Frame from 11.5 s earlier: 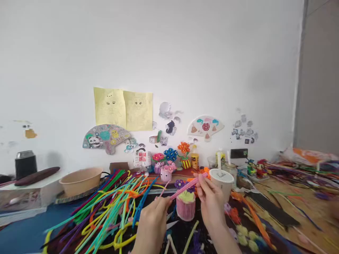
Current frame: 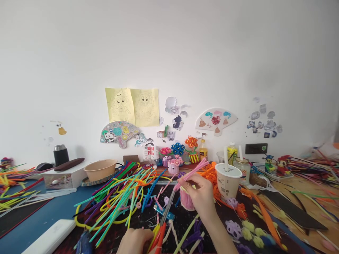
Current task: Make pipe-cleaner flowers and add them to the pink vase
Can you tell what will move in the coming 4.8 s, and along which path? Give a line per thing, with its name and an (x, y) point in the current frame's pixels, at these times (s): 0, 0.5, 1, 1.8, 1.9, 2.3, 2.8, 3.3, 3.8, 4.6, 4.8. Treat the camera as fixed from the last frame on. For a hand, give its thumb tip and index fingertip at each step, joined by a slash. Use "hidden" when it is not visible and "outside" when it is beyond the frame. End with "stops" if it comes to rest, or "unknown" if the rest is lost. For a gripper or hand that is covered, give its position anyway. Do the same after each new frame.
bundle of pink pipe cleaners: (191, 174) (192, 172) (192, 171) (186, 174) (186, 174) (185, 175) (183, 176) (185, 176) (186, 175) (184, 178) (182, 179)
right hand: (179, 178)/(179, 184) (182, 177)/(183, 184) (183, 173)/(181, 181) (177, 175)/(176, 184) (176, 175)/(176, 186) (175, 176)/(175, 187) (175, 176)/(176, 188) (176, 176)/(177, 186) (177, 176)/(177, 184) (172, 182)/(172, 190) (173, 182)/(173, 192)

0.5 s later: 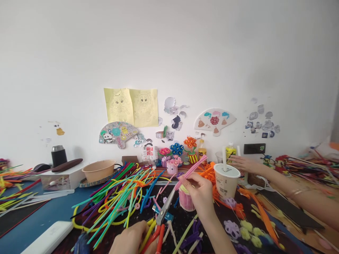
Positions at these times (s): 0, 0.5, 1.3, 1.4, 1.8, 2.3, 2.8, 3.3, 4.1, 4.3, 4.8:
bundle of pink pipe cleaners: (191, 172) (190, 172) (185, 174) (184, 174) (184, 176) (182, 176) (183, 177) (185, 176) (183, 178) (181, 179) (185, 178)
right hand: (180, 177)/(182, 185) (182, 173)/(180, 181) (176, 175)/(175, 185) (175, 176)/(175, 186) (174, 177)/(174, 188) (174, 177)/(175, 189) (175, 177)/(176, 187) (176, 176)/(176, 185) (171, 183)/(171, 191) (171, 183)/(171, 193) (173, 180)/(172, 188)

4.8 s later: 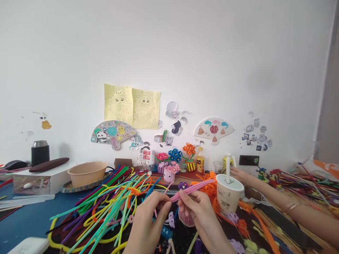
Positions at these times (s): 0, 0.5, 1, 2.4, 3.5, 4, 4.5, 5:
bundle of pink pipe cleaners: (192, 189) (189, 191) (188, 191) (192, 190) (194, 200) (194, 197) (190, 193) (192, 190)
left hand: (170, 204)/(170, 210) (169, 206)/(170, 209) (171, 206)/(171, 209) (166, 201)/(169, 204) (161, 201)/(163, 204) (166, 201)/(167, 203) (168, 202)/(168, 210) (165, 201)/(164, 203)
right hand: (180, 191)/(177, 201) (181, 191)/(178, 203) (181, 190)/(178, 203) (178, 193)/(174, 197) (174, 199)/(170, 198) (178, 196)/(176, 200) (183, 194)/(181, 198) (185, 191)/(182, 194)

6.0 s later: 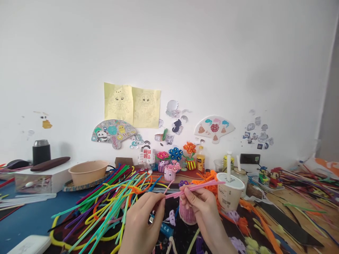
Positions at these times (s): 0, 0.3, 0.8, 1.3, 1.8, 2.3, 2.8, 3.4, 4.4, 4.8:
bundle of pink pipe cleaners: (194, 188) (194, 189) (194, 189) (194, 190) (196, 187) (189, 185) (186, 184) (183, 188) (165, 217) (150, 205)
left hand: (164, 201)/(167, 201) (161, 202)/(165, 201) (166, 204)/(170, 208) (174, 209)/(177, 216) (171, 202)/(170, 205) (172, 198)/(170, 210) (177, 207)/(175, 215) (180, 209)/(177, 222) (170, 199)/(167, 211) (152, 188)/(151, 196)
right hand: (185, 189)/(181, 189) (182, 190)/(179, 191) (186, 189)/(183, 193) (189, 189)/(186, 194) (189, 187)/(186, 192) (178, 189)/(176, 198) (177, 190)/(177, 200) (175, 193)/(176, 206) (160, 239)/(168, 252) (165, 239)/(166, 253)

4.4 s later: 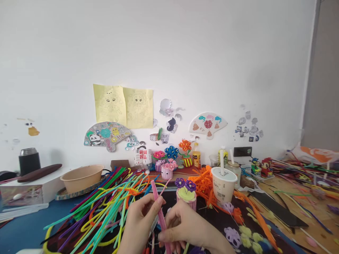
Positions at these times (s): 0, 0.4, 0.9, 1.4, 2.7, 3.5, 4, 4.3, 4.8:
bundle of pink pipe cleaners: (161, 217) (146, 206) (150, 202) (147, 197) (171, 196) (164, 213) (162, 210) (162, 210) (165, 212)
left hand: (166, 198)/(163, 211) (147, 190)/(147, 197) (150, 192)/(151, 198) (149, 192)/(148, 203) (158, 195)/(160, 206) (165, 199)/(162, 213) (163, 201)/(159, 212) (162, 199)/(157, 211) (161, 203)/(162, 206)
right hand: (157, 239)/(165, 251) (162, 238)/(164, 251) (157, 223)/(160, 241) (164, 200)/(162, 211) (168, 194)/(165, 206) (159, 219)/(163, 229) (161, 218)/(163, 233) (164, 224)/(165, 239) (164, 220)/(166, 237)

